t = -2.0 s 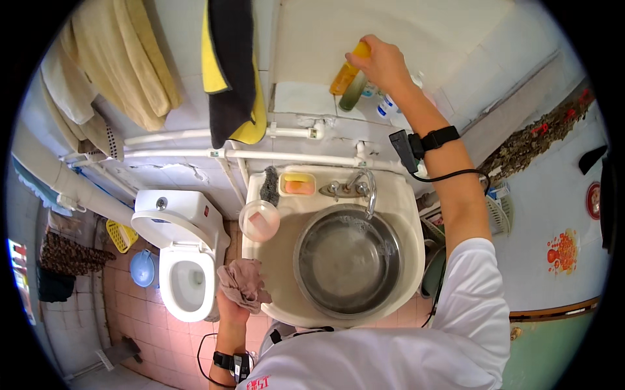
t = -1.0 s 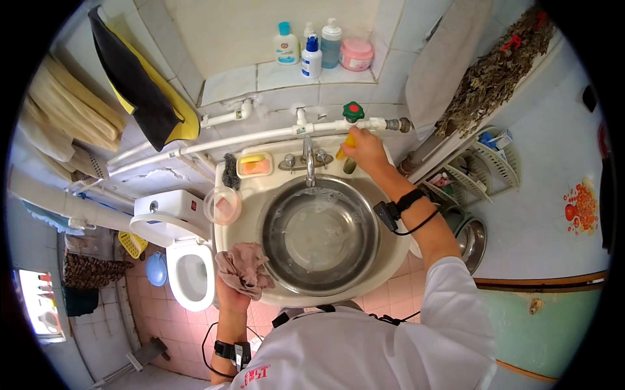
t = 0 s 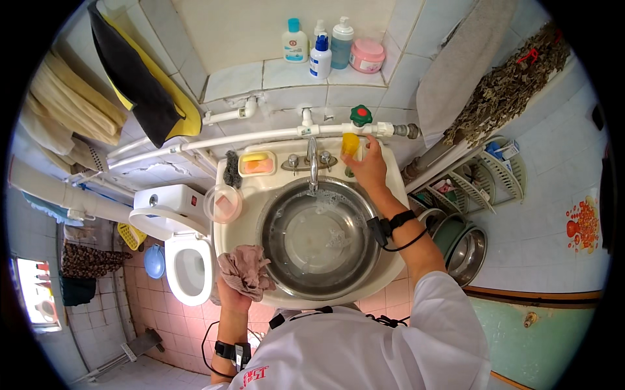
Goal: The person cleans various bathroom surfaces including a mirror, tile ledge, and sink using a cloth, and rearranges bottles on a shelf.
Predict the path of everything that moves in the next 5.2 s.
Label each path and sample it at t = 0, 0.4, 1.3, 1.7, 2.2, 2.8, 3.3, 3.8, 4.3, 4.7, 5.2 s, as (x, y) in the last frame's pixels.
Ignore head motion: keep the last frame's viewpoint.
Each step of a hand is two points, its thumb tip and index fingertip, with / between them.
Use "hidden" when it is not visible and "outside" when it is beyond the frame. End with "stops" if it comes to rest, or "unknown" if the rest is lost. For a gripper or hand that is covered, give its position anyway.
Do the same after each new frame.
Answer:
pink cloth: (246, 271) (247, 267) (237, 261) (245, 260) (267, 261) (236, 255) (208, 255) (231, 252) (276, 261) (280, 265) (249, 262)
white bottle with dark blue pump: (320, 58) (320, 58) (329, 56) (406, 135) (386, 162) stops
clear spray bottle: (319, 31) (319, 31) (319, 31) (319, 31) (319, 31) (319, 31) (318, 45) (394, 114) (403, 174) (399, 174) (402, 179)
left hand: (216, 265)/(235, 257) (217, 259)/(235, 254) (209, 257)/(226, 251) (217, 253)/(233, 247) (237, 255)/(257, 248) (211, 248)/(228, 243) (185, 251)/(200, 244) (202, 247)/(222, 240) (246, 256)/(262, 248) (248, 261)/(266, 253) (218, 259)/(235, 251)
right hand: (336, 167)/(358, 146) (337, 169)/(362, 149) (302, 67)/(323, 58) (379, 142)/(391, 135) (371, 172)/(383, 165) (338, 98)/(352, 80) (295, 38)/(303, 33) (380, 101)/(386, 94) (407, 177)/(410, 173) (404, 183)/(411, 174) (380, 137)/(388, 124)

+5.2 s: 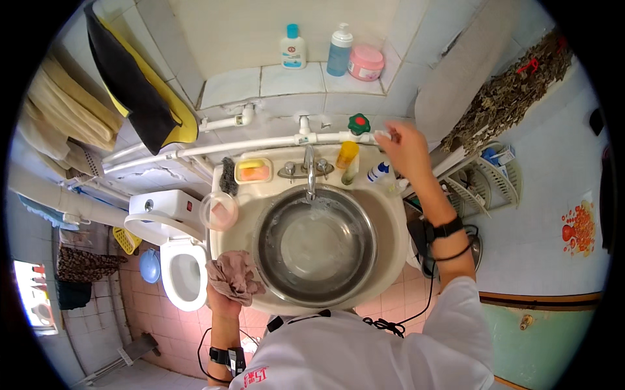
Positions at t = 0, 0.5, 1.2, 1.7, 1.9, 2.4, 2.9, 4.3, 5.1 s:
pink cloth: (235, 276) (199, 280) (233, 279) (284, 282) (283, 285) (276, 285) (272, 284) hidden hidden
white bottle with teal cap: (293, 49) (292, 47) (407, 187) (413, 206) (411, 203) (408, 204) (411, 207) hidden hidden
left hand: (205, 272)/(222, 265) (171, 275)/(186, 269) (201, 271)/(220, 264) (251, 275)/(271, 268) (250, 281)/(269, 271) (244, 281)/(262, 270) (242, 281)/(258, 271) (68, 67)/(55, 62) (71, 67)/(60, 58)
right hand: (368, 148)/(377, 135) (261, 55)/(280, 37) (394, 199)/(406, 188) (407, 216)/(416, 213) (404, 214)/(414, 210) (399, 217)/(410, 209) (402, 220)/(413, 211) unknown

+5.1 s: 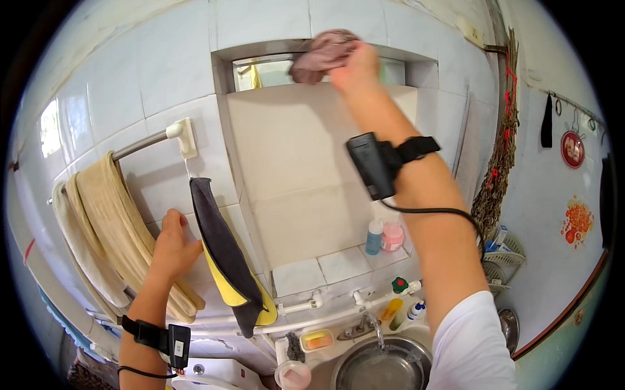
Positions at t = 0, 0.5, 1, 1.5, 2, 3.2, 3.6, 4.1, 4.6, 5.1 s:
pink cloth: (322, 56) (246, 29) (387, 23) (271, 29) (220, 191) (224, 112) (257, 233) (272, 252) (357, 257) (365, 290)
left hand: (192, 248)/(174, 230) (191, 251)/(173, 231) (189, 254)/(175, 233) (188, 256)/(170, 233) (185, 254)/(166, 234) (188, 256)/(170, 233) (196, 253)/(180, 233) (202, 254)/(187, 236) (189, 262)/(179, 241) (196, 256)/(184, 245)
right hand: (342, 50)/(334, 41) (245, 44)/(240, 34) (361, 44)/(359, 37) (258, 60)/(259, 43) (215, 215)/(208, 203) (210, 130)/(202, 143) (240, 215)/(237, 224) (254, 210)/(248, 214) (374, 221)/(363, 216) (384, 283)/(368, 274)

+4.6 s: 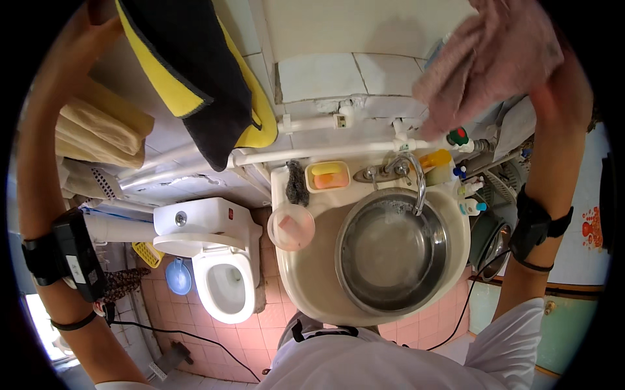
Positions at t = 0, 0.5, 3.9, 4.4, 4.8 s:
pink cloth: (488, 60) (505, 132) (370, 70) (305, 110) hidden

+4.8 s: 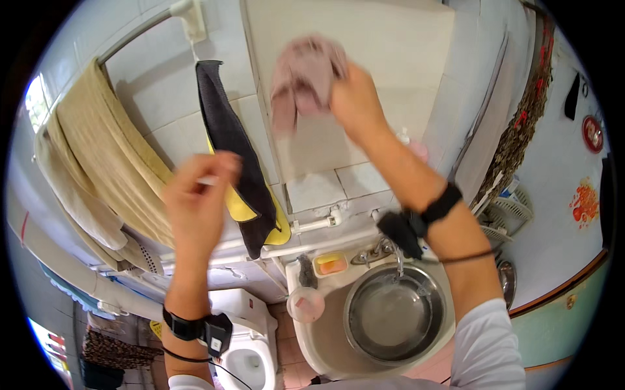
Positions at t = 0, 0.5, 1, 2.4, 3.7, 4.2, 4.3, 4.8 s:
pink cloth: (307, 76) (287, 155) (266, 119) (284, 188) (360, 181) (436, 186) (434, 180) (408, 201)
left hand: (219, 178)/(218, 163) (200, 150)/(183, 133) (199, 151)/(185, 137) (187, 162)/(176, 147) (212, 160)/(203, 145) (203, 174)/(196, 152) (266, 190)/(260, 169) (395, 190)/(382, 176)
right hand: (302, 84)/(297, 73) (271, 165)/(267, 161) (261, 150)/(261, 148) (285, 217)/(287, 214) (356, 203)/(351, 198) (441, 191)/(434, 178) (435, 186)/(427, 173) (409, 206)/(404, 199)

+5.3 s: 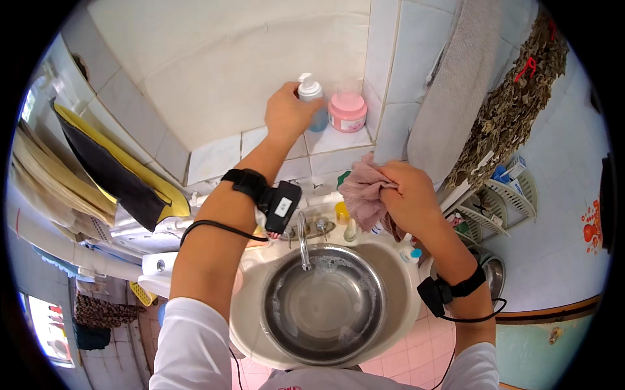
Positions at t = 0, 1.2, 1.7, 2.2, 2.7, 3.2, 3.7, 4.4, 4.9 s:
pink cloth: (367, 193) (388, 179) (420, 144) hidden hidden hidden outside (327, 88) (320, 125)
blue foam pump bottle: (312, 101) (209, 130) stops
pink jar: (348, 112) (348, 112) (323, 114) (253, 136) (249, 135) (246, 132) (247, 139) stops
left hand: (313, 111)/(292, 98) (334, 141)/(303, 105) (326, 128)/(299, 111) (241, 157)/(212, 134) (234, 158)/(207, 134) (230, 158)/(202, 134) (236, 164)/(210, 140) (236, 166)/(212, 146) (239, 164)/(215, 144)
right hand: (372, 198)/(360, 185) (397, 185)/(382, 173) (432, 152)/(417, 137) unknown

